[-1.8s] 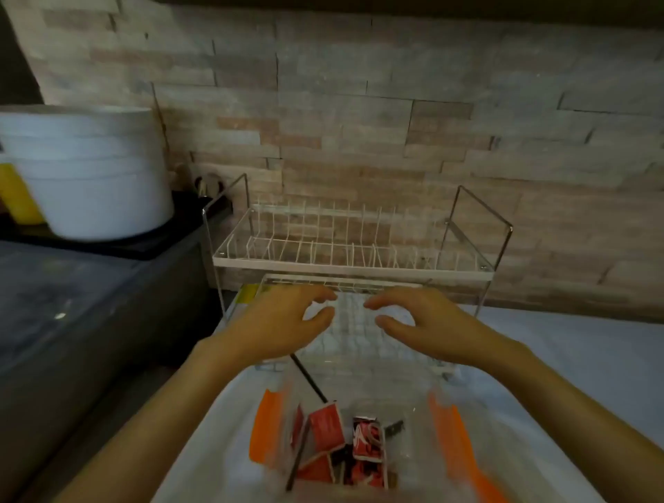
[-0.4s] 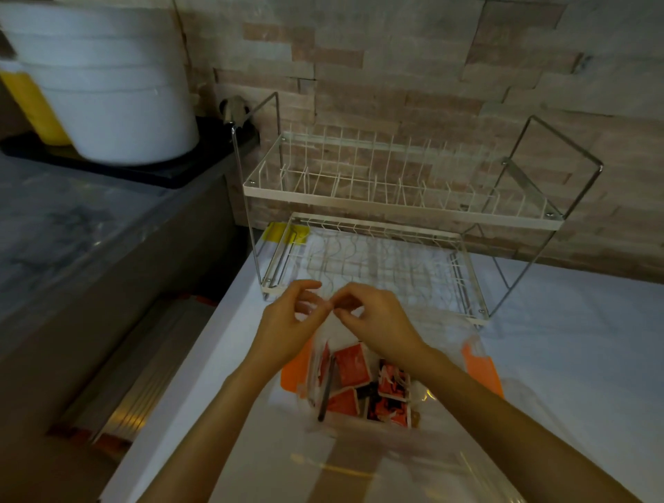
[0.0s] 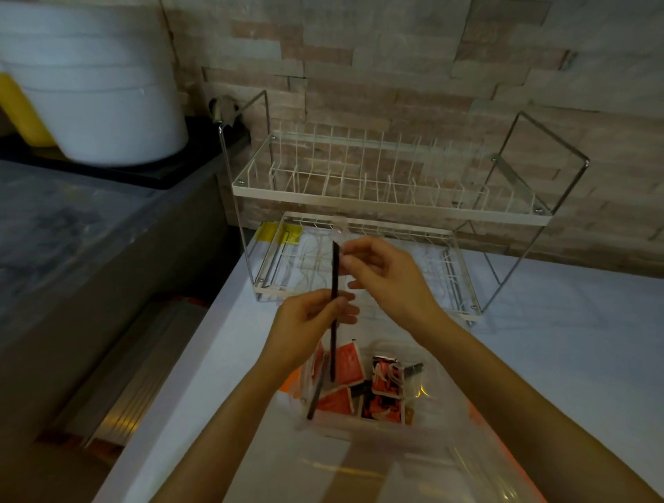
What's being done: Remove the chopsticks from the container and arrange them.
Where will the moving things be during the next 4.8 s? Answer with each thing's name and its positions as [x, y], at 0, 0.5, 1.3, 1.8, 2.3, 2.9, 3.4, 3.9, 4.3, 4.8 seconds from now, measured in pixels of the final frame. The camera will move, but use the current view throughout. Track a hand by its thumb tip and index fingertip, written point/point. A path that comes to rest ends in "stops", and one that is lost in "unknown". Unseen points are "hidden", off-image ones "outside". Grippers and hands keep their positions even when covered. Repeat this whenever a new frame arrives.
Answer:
black chopstick: [334, 309] [299, 275] [296, 276] [261, 273] [263, 272] [329, 289] [321, 285] [314, 286] [307, 287] [299, 285]
black chopstick: [317, 388] [317, 388] [317, 388] [316, 394] [363, 330] [362, 326] [336, 300] [328, 300] [320, 299] [314, 299]
pair of black chopsticks: [411, 370] [411, 370] [411, 370] [411, 370] hidden hidden hidden hidden hidden [349, 401]
left hand: [342, 296]/[355, 292] [278, 240]/[301, 239] [282, 249]/[301, 245] [252, 247]/[271, 237] [260, 243]/[285, 237] [353, 286]/[362, 286] [333, 275]/[355, 288] [325, 275]/[341, 292] [317, 274]/[334, 291] [311, 272]/[328, 287]
right hand: [339, 257]/[337, 249] [338, 315]/[331, 342] [338, 317]/[328, 341] [325, 394]/[306, 376] [352, 332]/[338, 337] [349, 313]/[338, 328] [342, 325]/[335, 346] [399, 356]/[385, 351] [369, 380]/[361, 371] [354, 399]/[351, 381]

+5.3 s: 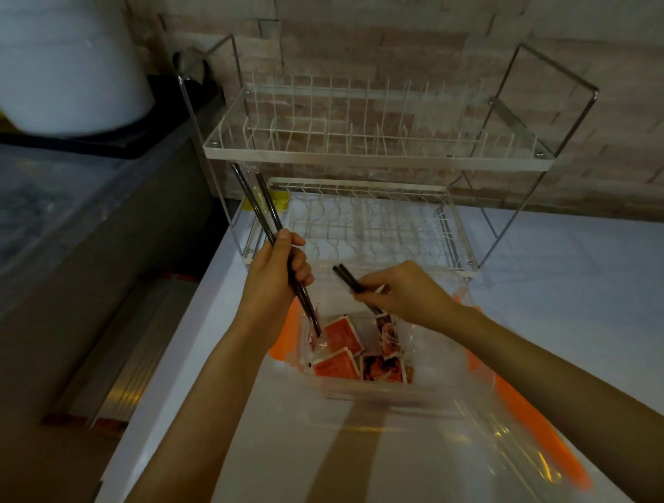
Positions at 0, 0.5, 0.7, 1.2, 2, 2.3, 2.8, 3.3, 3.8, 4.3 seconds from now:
black chopstick: [274, 243] [329, 255] [333, 255] [334, 258] [277, 250] [279, 251] [283, 251] [286, 250] [288, 252] [320, 260]
black chopstick: [289, 257] [338, 269] [345, 275] [343, 263] [286, 253] [287, 255] [291, 256] [294, 255] [296, 257] [327, 263]
pair of black chopsticks: [359, 289] [362, 245] [358, 248] [349, 246] [288, 234] [290, 237] [293, 238] [296, 236] [299, 238] [333, 249]
stack of red and black card packets: [376, 359] [376, 359] [376, 359] [376, 359] [376, 359] [376, 359] [372, 367] [377, 366] [352, 330] [370, 333]
left hand: [287, 230]/[308, 244] [343, 251]/[370, 257] [348, 253]/[375, 264] [352, 256]/[364, 273] [298, 242]/[316, 256] [300, 243]/[318, 258] [303, 243]/[321, 257] [307, 244]/[325, 258] [309, 245]/[327, 259] [338, 263]/[350, 281]
right hand: [356, 290]/[348, 277] [353, 239]/[348, 236] [351, 243]/[344, 240] [359, 228]/[344, 236] [339, 373]/[339, 364] [338, 324]/[341, 317] [374, 369]/[345, 358] [375, 367]/[353, 365] [342, 341]/[339, 313] [355, 320]/[339, 285]

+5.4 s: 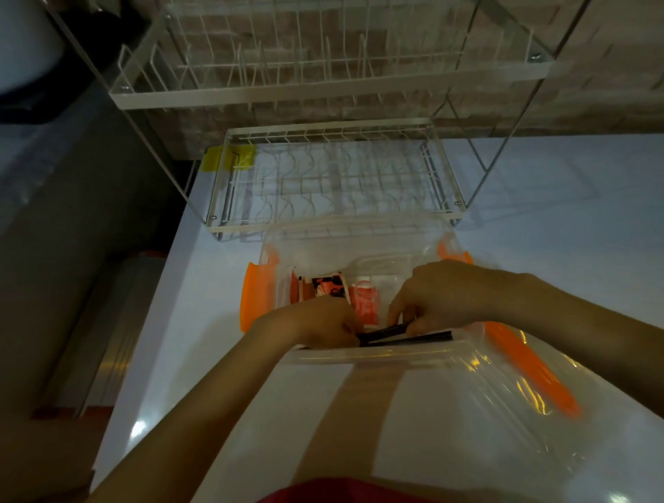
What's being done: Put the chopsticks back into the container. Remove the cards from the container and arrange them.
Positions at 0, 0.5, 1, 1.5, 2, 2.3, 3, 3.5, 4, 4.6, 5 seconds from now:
red card packet: [364, 305] [364, 305] [364, 305] [364, 305] [364, 305] [364, 305] [360, 314] [360, 311] [362, 300] [363, 298] [362, 285]
stack of red and black card packets: [327, 287] [327, 287] [327, 287] [327, 287] [327, 287] [327, 287] [328, 315] [329, 324] [331, 328] [334, 329] [338, 319]
left hand: [362, 337]/[366, 335] [360, 340]/[365, 340] [370, 277]/[359, 272] [368, 288]/[360, 293] [377, 283]/[367, 298] [382, 285]/[375, 300] [332, 302]/[324, 292] [331, 322]/[334, 281] [328, 321]/[334, 286] [326, 318]/[328, 290] [340, 314]/[335, 285]
right hand: [396, 328]/[375, 321] [382, 297]/[378, 297] [390, 277]/[383, 254] [392, 281]/[386, 270] [420, 262]/[398, 262] [420, 262]/[404, 264] [352, 300]/[353, 286] [360, 286]/[357, 283] [367, 277]/[358, 271] [370, 275]/[359, 270] [361, 270]/[352, 263]

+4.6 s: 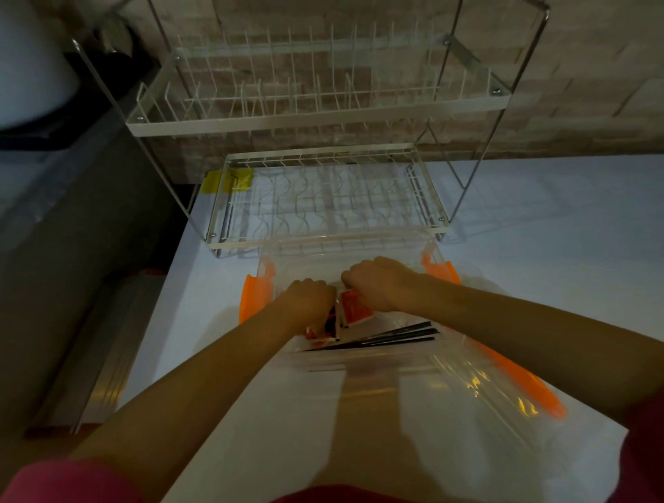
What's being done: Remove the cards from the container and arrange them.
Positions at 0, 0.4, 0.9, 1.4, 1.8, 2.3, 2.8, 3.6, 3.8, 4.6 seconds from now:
red card packet: [355, 307] [353, 293] [377, 215] [359, 251] [366, 239] [361, 249] [357, 252] [375, 250] [365, 253] [331, 277]
stack of red and black card packets: [326, 325] [328, 312] [329, 271] [328, 282] [315, 272] [320, 270] [321, 278] [331, 265] [326, 266] [319, 278]
left hand: [321, 328]/[322, 302] [333, 323]/[329, 296] [354, 267]/[359, 263] [348, 257]/[339, 260] [335, 265]/[324, 245] [342, 262]/[330, 243] [326, 253]/[326, 250] [328, 256]/[326, 238] [329, 247]/[342, 235] [334, 262]/[347, 250]
right hand: [362, 285]/[351, 281] [352, 280]/[344, 274] [374, 204]/[370, 197] [340, 242]/[335, 240] [352, 226]/[348, 222] [357, 226]/[348, 232] [346, 236]/[352, 238] [367, 227]/[362, 225] [358, 229]/[354, 227] [339, 248]/[324, 235]

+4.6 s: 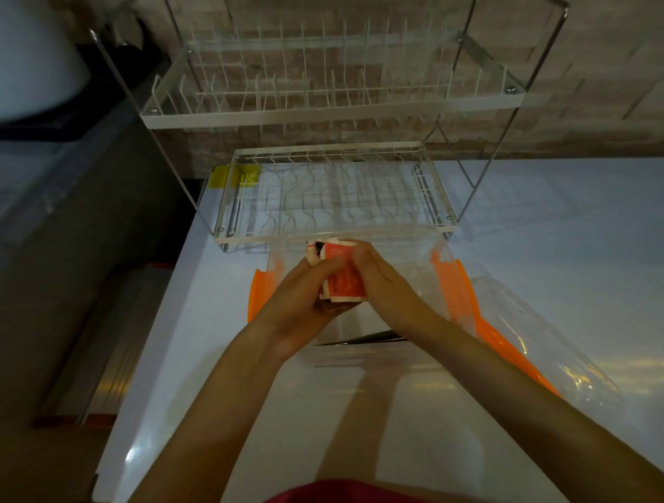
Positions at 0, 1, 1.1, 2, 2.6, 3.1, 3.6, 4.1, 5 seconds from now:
red card packet: [343, 272] [350, 293] [348, 293] [220, 265] [235, 271] hidden hidden hidden hidden
stack of red and black card packets: [331, 273] [335, 282] [333, 282] [208, 271] [222, 276] [284, 262] [298, 274] [337, 257] [331, 249]
red and black card packet: [295, 320] [295, 320] [295, 320] [295, 320] [300, 302] [291, 256] [299, 273] [340, 256] [332, 241]
left hand: [345, 257]/[358, 246] [348, 253]/[370, 256] [348, 258]/[371, 258] [206, 245]/[225, 242] [220, 255]/[240, 248] [275, 240]/[306, 232] [317, 263]/[328, 251] [335, 240]/[350, 237] [334, 229]/[329, 233]
right hand: [351, 244]/[334, 231] [317, 325]/[315, 226] [317, 322]/[312, 227] [293, 290]/[302, 300] [309, 290]/[316, 302] [318, 239]/[313, 254] [311, 257]/[320, 251] [340, 246]/[333, 243] [322, 279]/[324, 219]

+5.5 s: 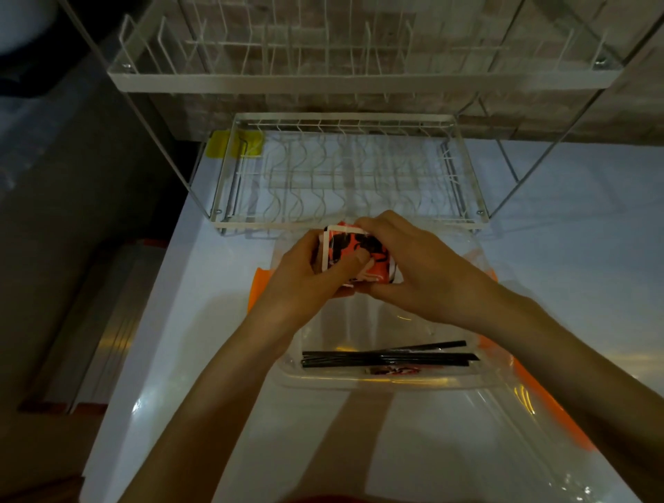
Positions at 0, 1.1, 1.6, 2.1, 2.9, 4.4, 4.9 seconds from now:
black chopstick: [388, 360] [375, 351] [372, 345] stops
black chopstick: [390, 357] [375, 344] stops
pair of black chopsticks: [391, 352] [377, 339] stops
stack of red and black card packets: [357, 256] [356, 265] [358, 265] [348, 263] [349, 266] [327, 273] [330, 275]
red and black card packet: [359, 256] [357, 266] [359, 266] [348, 263] [349, 267] hidden hidden
red and black card packet: [395, 370] [395, 370] [399, 371] [402, 371] [415, 355] [328, 270] [331, 272]
left hand: [360, 248]/[357, 231] [356, 261]/[351, 238] [357, 264]/[354, 241] [346, 262]/[344, 239] [350, 267]/[345, 241] [325, 262]/[337, 248] [329, 264]/[336, 248]
right hand: [346, 284]/[340, 217] [403, 361]/[413, 372] unknown

